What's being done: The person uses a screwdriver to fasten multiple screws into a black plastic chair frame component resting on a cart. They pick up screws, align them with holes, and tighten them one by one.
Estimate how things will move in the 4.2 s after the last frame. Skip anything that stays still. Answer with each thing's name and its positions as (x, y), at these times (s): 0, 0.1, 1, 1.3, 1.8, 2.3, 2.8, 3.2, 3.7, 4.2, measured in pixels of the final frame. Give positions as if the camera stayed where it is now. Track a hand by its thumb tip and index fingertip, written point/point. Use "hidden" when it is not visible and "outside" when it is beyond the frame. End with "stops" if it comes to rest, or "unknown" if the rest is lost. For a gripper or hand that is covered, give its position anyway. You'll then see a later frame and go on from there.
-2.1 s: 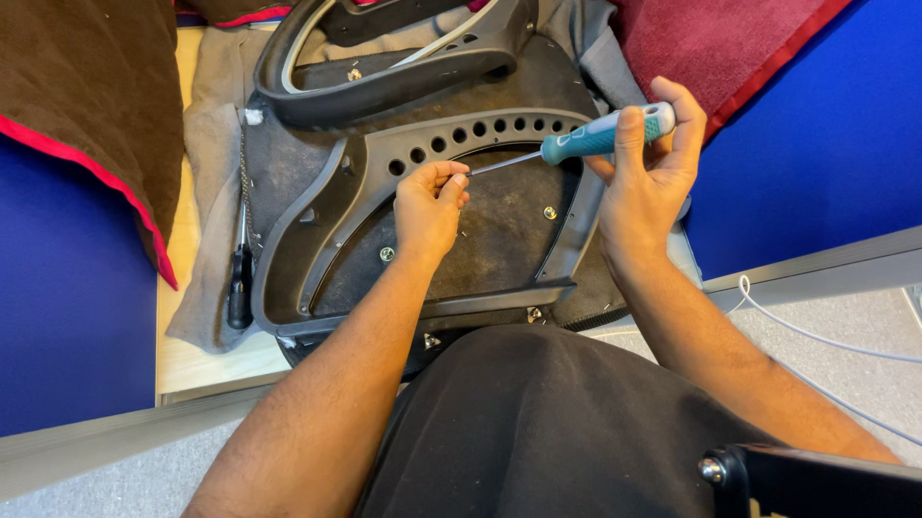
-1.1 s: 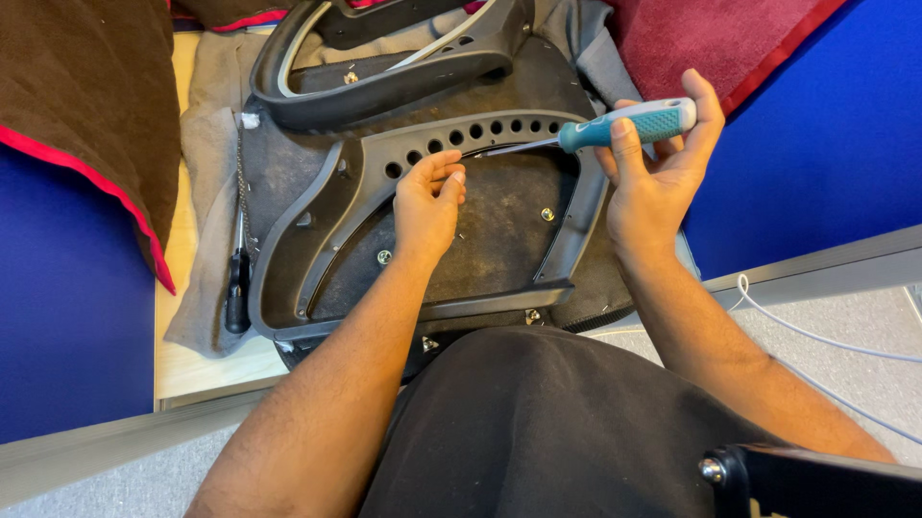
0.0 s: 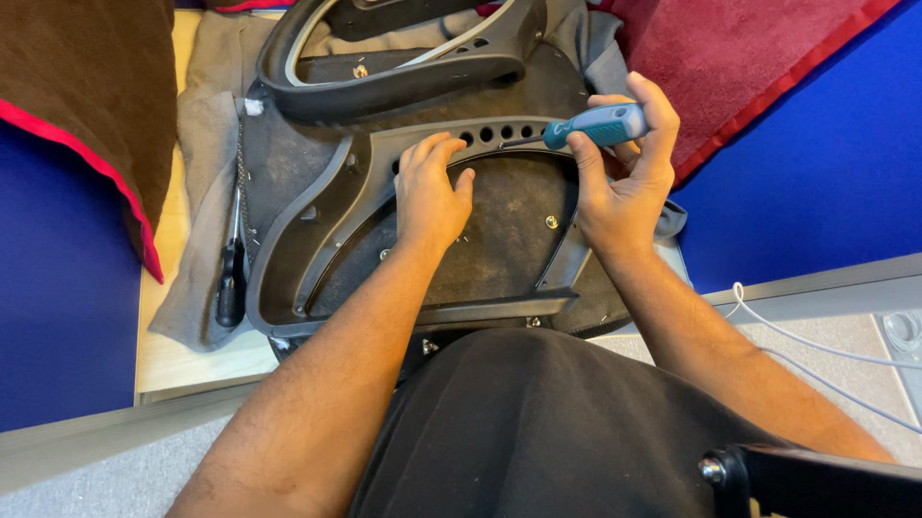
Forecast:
teal and white screwdriver: (579, 129) (578, 130) (537, 120) (497, 99) (484, 97) (506, 93) (510, 91) (521, 89) (522, 89) (526, 104)
black plastic armrest frame with holes: (401, 147) (400, 148) (405, 148) (394, 157) (384, 157) (400, 154) stops
left hand: (469, 175)/(462, 147) (469, 176)/(461, 147) (500, 118)/(498, 89) (525, 98)/(507, 59) (515, 100)/(489, 66) (523, 98)/(518, 53) (517, 95)/(535, 51) (537, 95)/(549, 60) (537, 100)/(550, 66) (559, 113)/(557, 78)
right hand: (573, 138)/(635, 90) (573, 136)/(634, 90) (525, 142)/(580, 77) (512, 154)/(554, 109) (529, 148)/(512, 156) (526, 151)/(505, 155) (525, 151)/(506, 157) (523, 152)/(503, 157) stops

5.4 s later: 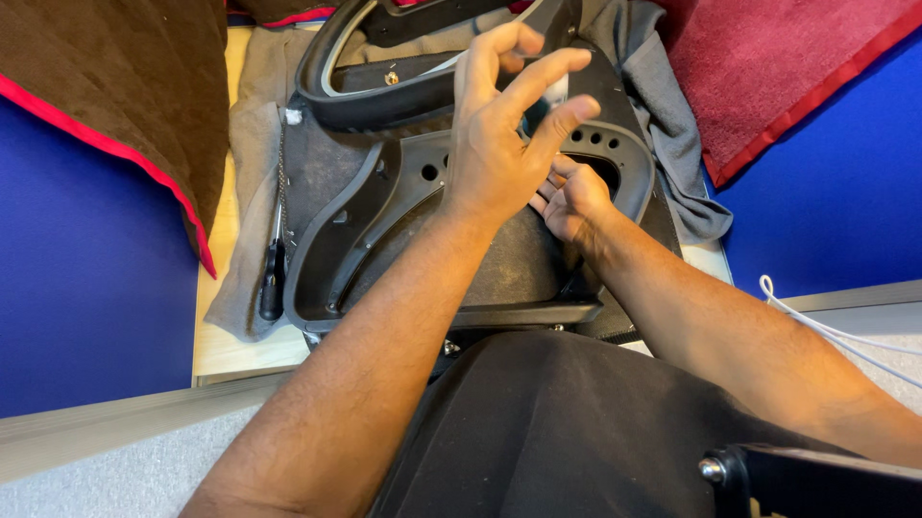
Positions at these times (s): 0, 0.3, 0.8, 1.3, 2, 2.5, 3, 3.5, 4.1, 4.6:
teal and white screwdriver: (549, 96) (531, 82) (559, 96) (554, 87) (547, 61) (544, 83) (547, 87) stops
left hand: (588, 110)/(580, 59) (533, 75)/(557, 36) (591, 100)/(592, 60) (582, 96)/(583, 57) (562, 62)/(576, 17) (575, 79)/(574, 44) (584, 96)/(571, 61) (579, 98)/(580, 60) (579, 109)/(569, 68) (572, 102)/(575, 64)

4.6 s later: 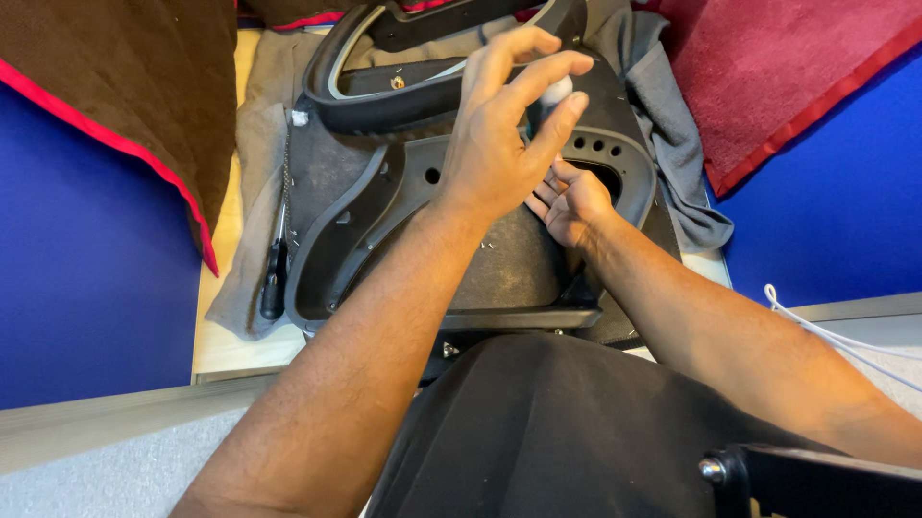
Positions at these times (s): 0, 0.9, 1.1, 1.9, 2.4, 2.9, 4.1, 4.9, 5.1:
teal and white screwdriver: (552, 96) (558, 100) (558, 97) (549, 77) (550, 74) (548, 76) (563, 97) (574, 122) (603, 132)
left hand: (574, 106)/(578, 68) (575, 118)/(579, 66) (570, 105)/(581, 66) (570, 83)/(581, 38) (571, 89)/(572, 37) (565, 78)/(580, 38) (582, 103)/(598, 60) (601, 78)/(592, 36) (534, 113)/(520, 83)
right hand: (558, 154)/(535, 153) (561, 152)/(536, 154) (561, 153)/(536, 156) (561, 153)/(539, 158) (560, 148)/(537, 155) (560, 148)/(534, 157) (564, 156)/(537, 157) (535, 164)/(558, 105) (573, 139)/(596, 111)

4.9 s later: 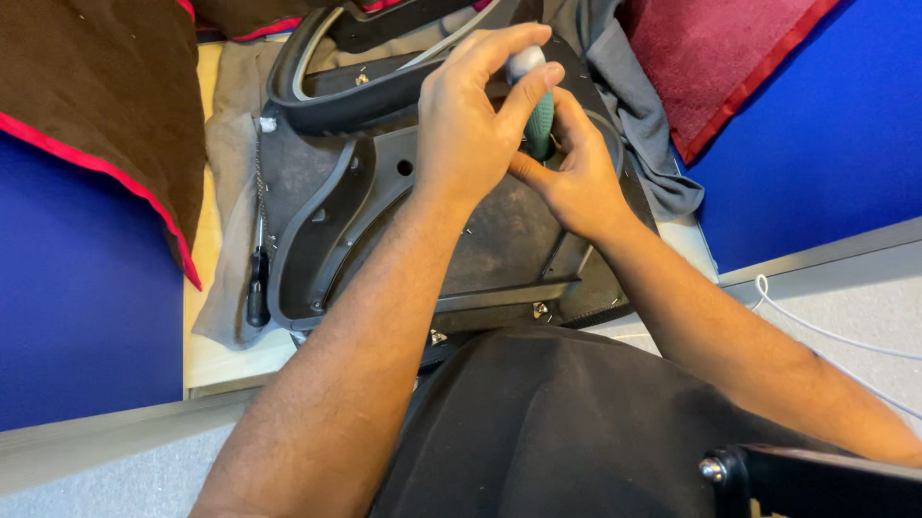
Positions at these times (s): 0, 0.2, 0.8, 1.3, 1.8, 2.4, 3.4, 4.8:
teal and white screwdriver: (537, 115) (567, 124) (613, 136) (598, 135) (599, 131) (642, 114) (636, 128) (660, 112)
black plastic armrest frame with holes: (403, 150) (398, 153) (398, 153) (398, 153) (398, 153) (398, 153) (398, 153) (429, 135)
small metal screw: hidden hidden hidden hidden (479, 201) (518, 189) (512, 183) (577, 139)
left hand: (558, 71)/(546, 31) (498, 110)/(483, 81) (456, 234)/(459, 230) (460, 235)/(461, 232) (486, 202)/(482, 193) (516, 197)/(520, 188) (512, 187)/(514, 173) (567, 144)/(572, 148)
right hand: (504, 160)/(521, 101) (538, 132)/(559, 104) (597, 125)/(627, 91) (578, 133)/(603, 97) (582, 129)/(609, 87) (653, 94)/(677, 55) (677, 102)/(719, 69) (647, 108)/(707, 80)

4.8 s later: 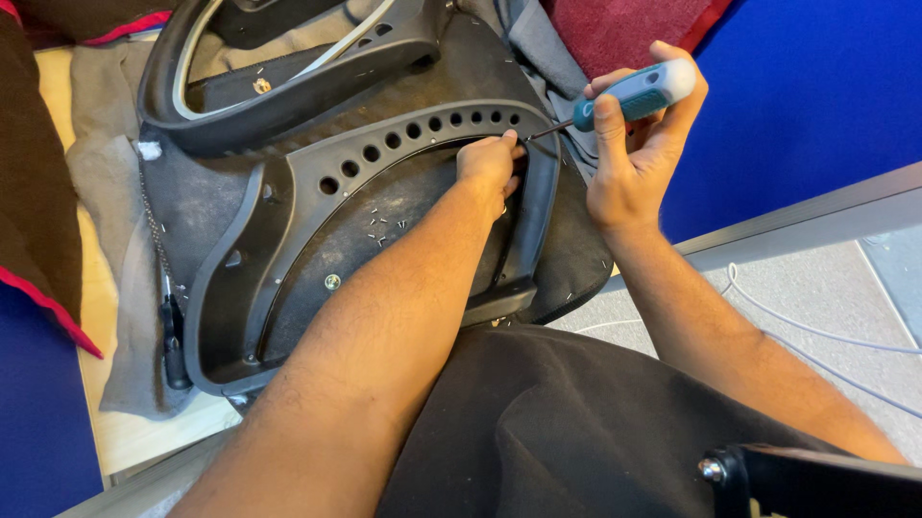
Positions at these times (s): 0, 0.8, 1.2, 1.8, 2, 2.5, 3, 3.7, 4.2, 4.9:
teal and white screwdriver: (608, 105) (593, 102) (584, 104) (588, 103) (585, 105) (576, 108) (596, 99) (573, 113) (562, 109) (575, 105)
right hand: (595, 102)/(654, 67) (601, 110)/(660, 60) (579, 102)/(616, 48) (609, 104)/(630, 45) (605, 113)/(622, 44) (578, 100)/(603, 53) (634, 91)/(651, 23) (598, 122)/(603, 60) (572, 110)/(583, 61) (595, 113)/(616, 57)

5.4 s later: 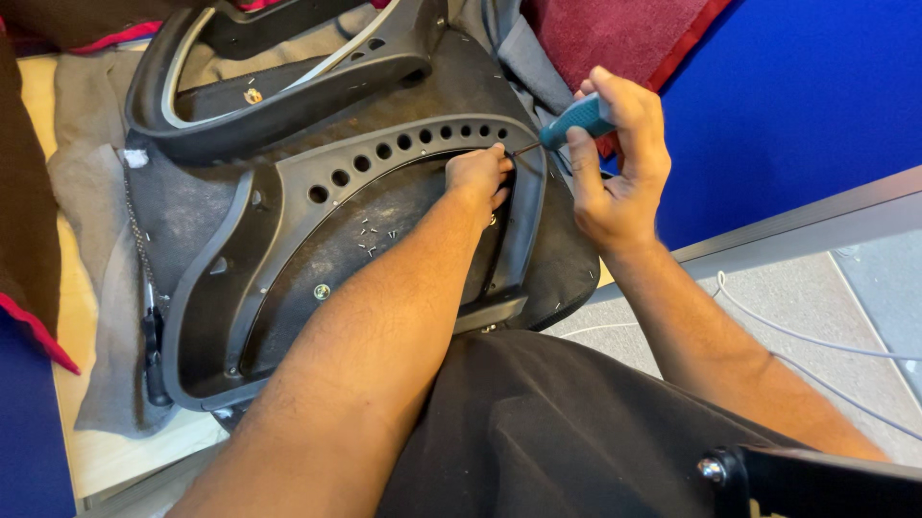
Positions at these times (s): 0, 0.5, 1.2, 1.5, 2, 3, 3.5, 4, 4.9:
teal and white screwdriver: (569, 124) (557, 119) (573, 111) (569, 123) (569, 123) (551, 123) (547, 125) (551, 119) (565, 119)
right hand: (568, 126)/(593, 72) (553, 124)/(577, 80) (574, 115)/(610, 55) (564, 122)/(595, 75) (557, 123)/(594, 76) (542, 133)/(569, 86) (557, 155)/(568, 85) (554, 132)/(576, 71) (556, 123)/(593, 66)

